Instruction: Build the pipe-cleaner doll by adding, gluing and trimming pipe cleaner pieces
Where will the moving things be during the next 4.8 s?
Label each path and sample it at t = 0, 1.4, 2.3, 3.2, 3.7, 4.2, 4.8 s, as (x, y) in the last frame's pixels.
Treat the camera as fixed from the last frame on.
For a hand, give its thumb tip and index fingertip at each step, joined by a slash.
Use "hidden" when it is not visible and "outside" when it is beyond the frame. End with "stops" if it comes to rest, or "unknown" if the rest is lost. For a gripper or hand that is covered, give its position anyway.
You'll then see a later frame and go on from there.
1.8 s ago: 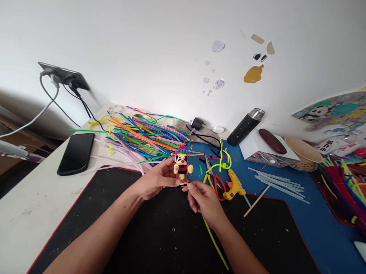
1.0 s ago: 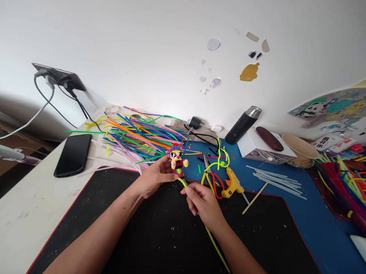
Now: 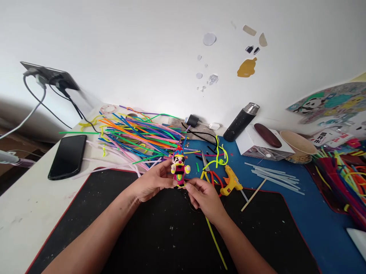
magenta pipe-cleaner doll: (180, 167) (180, 168) (179, 167) (174, 161) (172, 158) (171, 158) (175, 160)
long yellow pipe cleaner: (207, 221) (207, 215) (207, 215) (206, 214) (207, 210) stops
left hand: (181, 185)/(184, 163) (179, 185)/(182, 166) (179, 185)/(181, 166) (175, 177)/(178, 163) (172, 172)/(174, 163) (171, 170)/(173, 161) (177, 175)/(178, 161)
right hand: (185, 182)/(185, 190) (185, 179)/(186, 187) (185, 180)/(186, 188) (185, 176)/(183, 185) (182, 170)/(182, 180) (181, 169)/(181, 180) (185, 172)/(186, 183)

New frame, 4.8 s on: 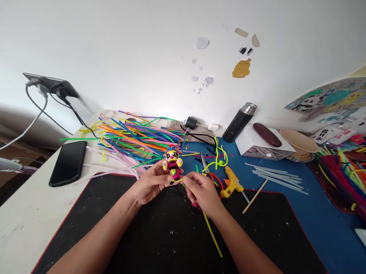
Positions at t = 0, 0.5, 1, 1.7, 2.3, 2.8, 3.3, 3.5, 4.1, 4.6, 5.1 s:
long yellow pipe cleaner: (204, 212) (203, 215) (203, 216) (204, 217) (203, 217) (204, 217) (204, 217) (205, 218) (210, 222) (210, 223) (207, 222)
left hand: (175, 178)/(176, 164) (175, 174)/(176, 160) (176, 175)/(176, 162) (177, 176)/(177, 161) (176, 170)/(176, 161) (176, 170)/(176, 161) (176, 170)/(175, 162) (172, 166)/(171, 160) (169, 165)/(171, 162) (170, 166)/(172, 162) (175, 169)/(171, 159)
right hand: (183, 176)/(185, 186) (184, 178)/(183, 187) (184, 178)/(182, 187) (184, 179)/(182, 188) stops

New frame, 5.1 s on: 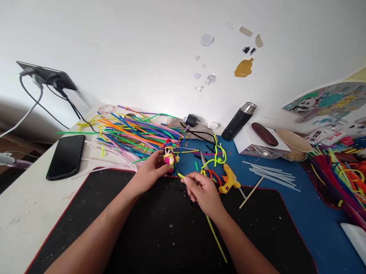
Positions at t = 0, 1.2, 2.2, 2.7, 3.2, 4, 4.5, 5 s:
long yellow pipe cleaner: (206, 215) (205, 215) (195, 212) (197, 213) stops
left hand: (175, 164)/(172, 155) (172, 164)/(174, 160) (177, 171)/(177, 175) (176, 171)/(180, 173) (178, 171)/(180, 173) (178, 173)/(177, 178) (179, 175)/(180, 176) (179, 174)/(181, 174)

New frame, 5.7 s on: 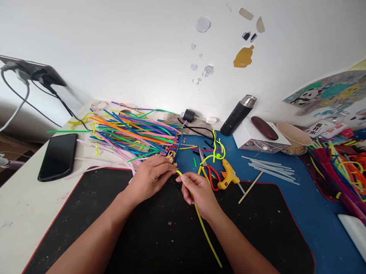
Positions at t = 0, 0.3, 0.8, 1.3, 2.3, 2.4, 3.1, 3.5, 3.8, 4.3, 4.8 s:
magenta pipe-cleaner doll: (170, 158) (170, 158) (170, 158) (170, 160) (170, 160) (170, 159) (154, 147) (157, 151) (161, 152) (163, 153) (164, 154)
long yellow pipe cleaner: (198, 214) (198, 215) (198, 217) (198, 218) (197, 219) (197, 220) (200, 211) (201, 208) (218, 220) (203, 220) (203, 220)
left hand: (174, 170)/(177, 171) (168, 161)/(173, 160) (165, 156)/(161, 161) (165, 164)/(166, 152) (168, 165)/(169, 152) (168, 164)/(168, 152) (160, 152)/(156, 151) (164, 156)/(160, 151) (167, 158)/(164, 152) stops
right hand: (181, 174)/(177, 182) (183, 173)/(178, 182) (184, 173)/(179, 182) (183, 175)/(179, 184) (181, 176)/(176, 184) (181, 176)/(176, 185) (176, 171)/(175, 177) (185, 169)/(183, 170) (215, 179)/(210, 177) (204, 177)/(200, 174) (211, 180)/(208, 183)

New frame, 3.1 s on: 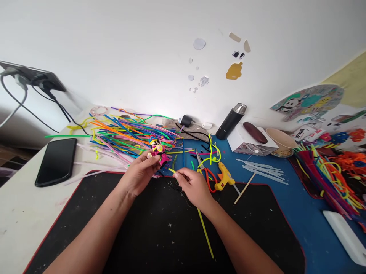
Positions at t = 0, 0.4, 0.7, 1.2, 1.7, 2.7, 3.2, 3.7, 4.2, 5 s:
magenta pipe-cleaner doll: (157, 150) (159, 153) (163, 154) (165, 155) (165, 156) (164, 154) (163, 155) (166, 157) (168, 159) (161, 154)
long yellow pipe cleaner: (199, 211) (200, 208) (216, 219) (202, 219) (202, 219) (183, 213) (176, 214) stops
left hand: (161, 155)/(157, 155) (165, 158)/(161, 154) (168, 160)/(164, 155) (169, 161)/(164, 156) (169, 161)/(166, 156) (169, 161)/(166, 158) (170, 161)/(166, 159) (172, 164)/(169, 160) (176, 168)/(174, 159) (167, 159)/(164, 154)
right hand: (175, 173)/(174, 180) (184, 171)/(182, 172) (212, 180)/(207, 179) (202, 178)/(198, 176) (209, 181)/(205, 185) (178, 183)/(185, 193) (176, 182)/(177, 187) (178, 174)/(178, 179) (175, 170)/(179, 179) (190, 170)/(196, 179)

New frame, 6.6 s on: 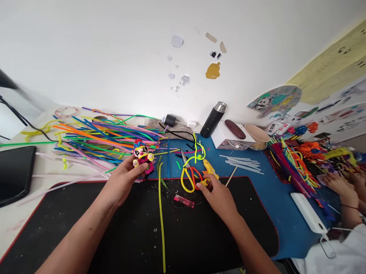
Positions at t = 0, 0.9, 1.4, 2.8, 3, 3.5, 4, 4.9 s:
magenta pipe-cleaner doll: (142, 157) (145, 158) (151, 161) (158, 171) (157, 171) (151, 166) (154, 171) (157, 178)
yellow hot glue gun: (209, 171) (220, 177) (218, 179) (187, 172) (173, 166) (167, 160) (165, 157) (166, 166)
left hand: (151, 162)/(148, 158) (153, 164)/(146, 164) (158, 169)/(156, 161) (161, 178)/(162, 170) (158, 179)/(161, 168) (152, 171)/(156, 165) (154, 176)/(157, 166) (157, 188)/(163, 172)
right hand: (200, 182)/(203, 179) (215, 187)/(215, 188) (217, 190)/(216, 189) (189, 190)/(186, 185) (171, 184)/(169, 179) (168, 170)/(162, 176) (166, 166)/(171, 177) (170, 165)/(161, 175)

